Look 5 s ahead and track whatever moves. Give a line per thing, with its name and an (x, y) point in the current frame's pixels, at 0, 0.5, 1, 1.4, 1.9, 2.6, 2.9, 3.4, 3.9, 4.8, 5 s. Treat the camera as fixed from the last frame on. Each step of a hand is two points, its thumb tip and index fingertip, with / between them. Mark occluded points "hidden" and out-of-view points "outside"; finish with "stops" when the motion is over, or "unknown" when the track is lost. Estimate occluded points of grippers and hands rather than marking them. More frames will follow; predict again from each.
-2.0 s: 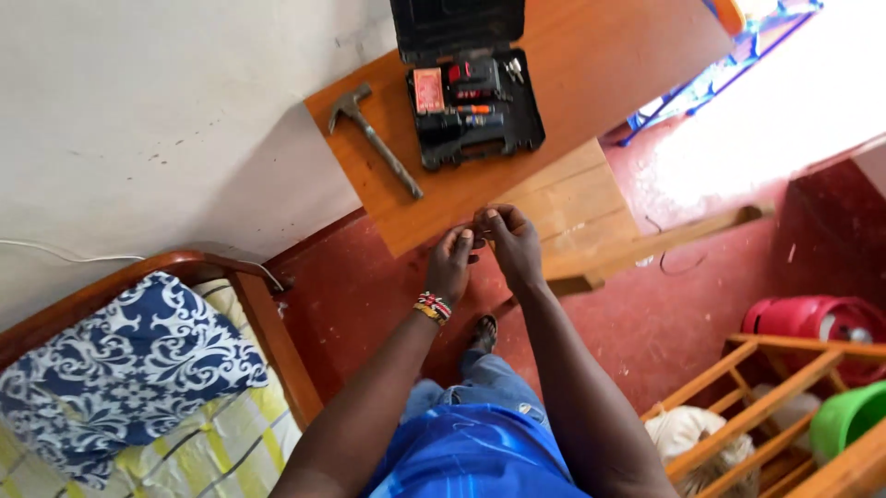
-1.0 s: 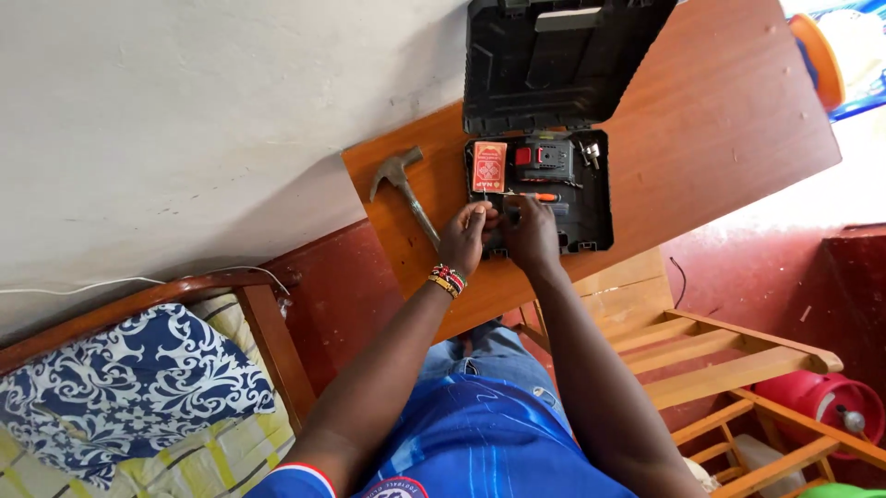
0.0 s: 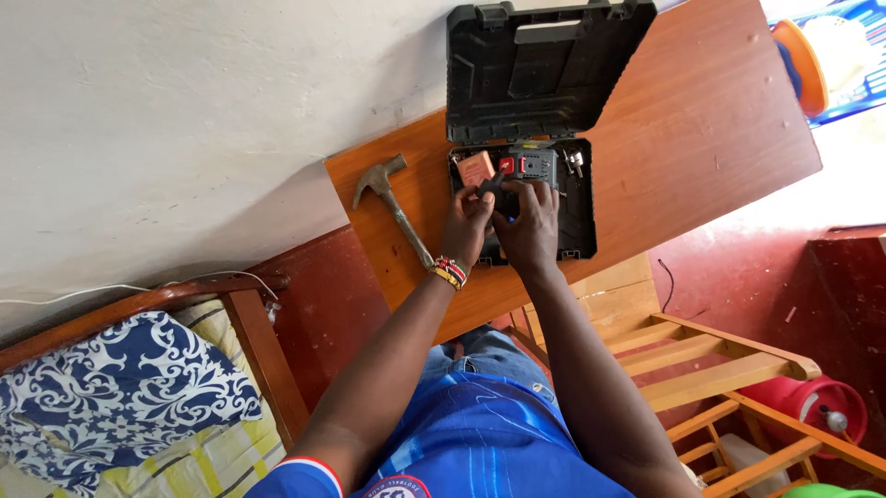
black power adapter with cord: (496, 195) (496, 202) (524, 203) (558, 219) (660, 389) outside outside outside outside outside outside
left hand: (489, 195)/(481, 190) (481, 186)/(483, 178) (507, 186)/(510, 187) (548, 197)/(562, 183) (665, 366)/(692, 367) outside outside outside outside outside outside
right hand: (493, 210)/(509, 186) (525, 197)/(525, 191) (557, 185)/(539, 173) (634, 219)/(590, 190) (739, 456)/(718, 395) outside outside outside outside outside outside

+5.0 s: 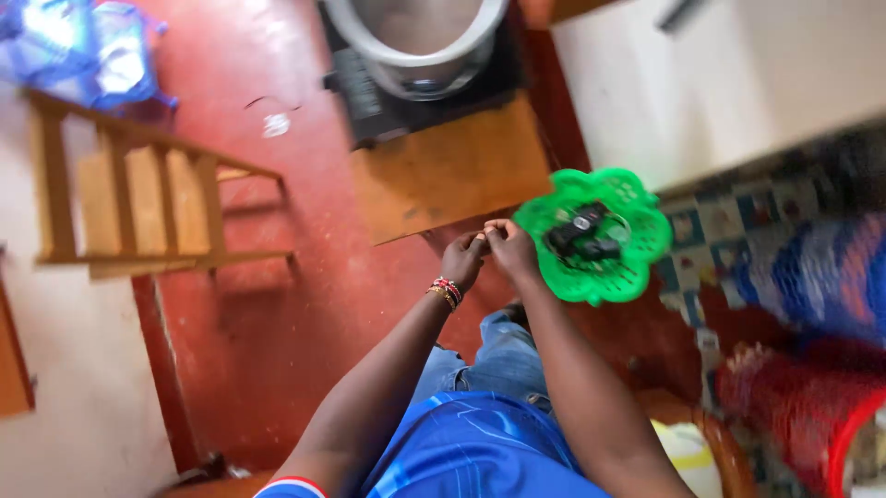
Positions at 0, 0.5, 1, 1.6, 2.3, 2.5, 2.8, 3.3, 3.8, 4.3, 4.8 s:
left hand: (482, 235)/(489, 235) (228, 297)/(241, 284) (81, 369)/(94, 352) outside/(2, 380) outside outside outside outside outside outside outside
right hand: (488, 226)/(490, 224) (239, 279)/(238, 277) (69, 341)/(75, 343) outside outside outside outside outside outside outside outside

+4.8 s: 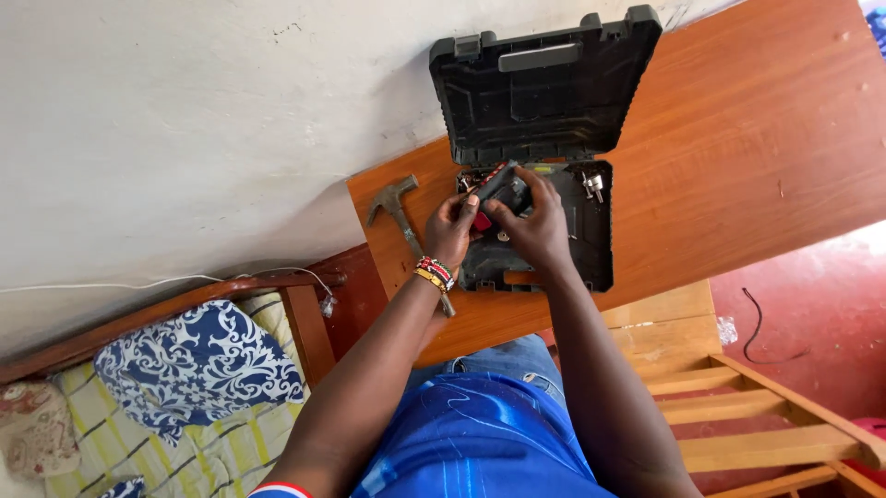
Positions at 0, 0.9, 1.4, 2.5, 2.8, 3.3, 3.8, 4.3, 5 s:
black and red drill battery: (500, 196) (585, 348) outside outside outside outside outside outside outside
left hand: (475, 196)/(475, 198) (556, 329)/(567, 335) outside outside outside outside outside outside outside
right hand: (495, 204)/(520, 171) (546, 370)/(610, 369) outside outside outside outside outside outside outside

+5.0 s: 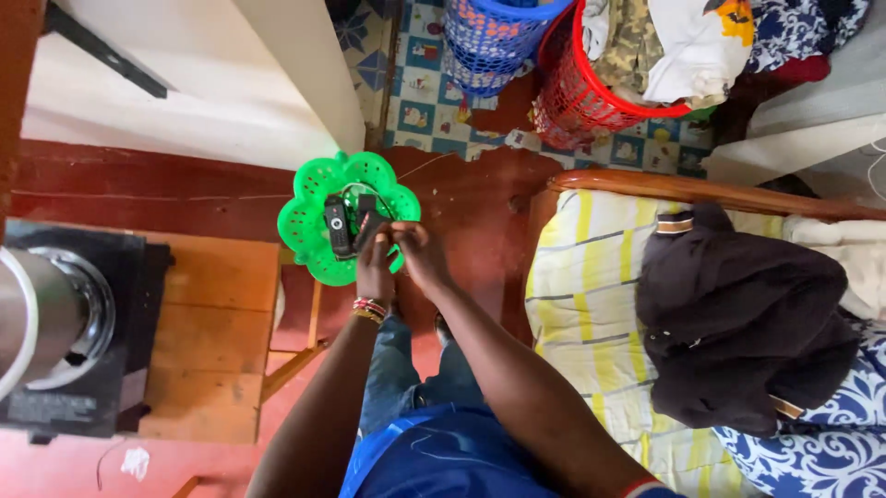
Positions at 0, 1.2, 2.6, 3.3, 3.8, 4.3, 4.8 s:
left hand: (381, 236)/(391, 225) outside outside outside outside outside (449, 394)/(472, 368)
right hand: (401, 231)/(396, 226) outside outside outside outside outside (477, 398)/(476, 385)

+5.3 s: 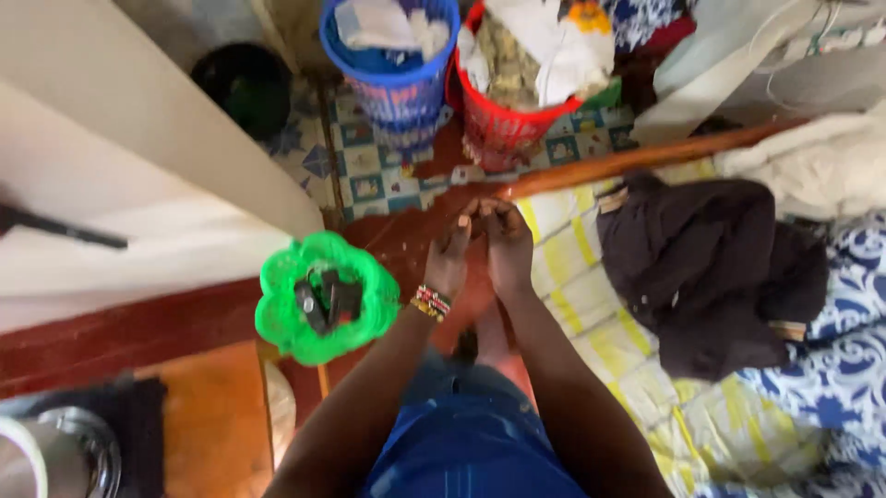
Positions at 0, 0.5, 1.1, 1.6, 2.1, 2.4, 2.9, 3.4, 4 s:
left hand: (462, 222)/(476, 227) (464, 94)/(481, 93) outside outside outside outside outside outside outside
right hand: (488, 209)/(483, 204) (489, 83)/(483, 85) outside outside outside outside outside outside outside

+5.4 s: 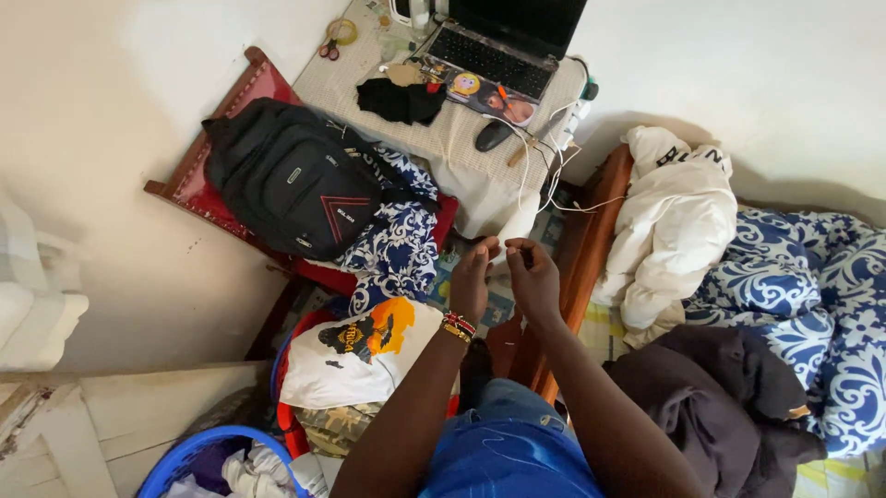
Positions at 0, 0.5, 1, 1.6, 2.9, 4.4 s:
left hand: (481, 248)/(494, 240) (488, 236)/(503, 227) (479, 164)/(488, 166) (495, 119)/(496, 120) (470, 70)/(478, 76) (461, 77)/(468, 80)
right hand: (512, 249)/(511, 245) (517, 238)/(513, 231) (502, 159)/(497, 158) (515, 105)/(508, 109) (478, 73)/(476, 77) (466, 78)/(466, 73)

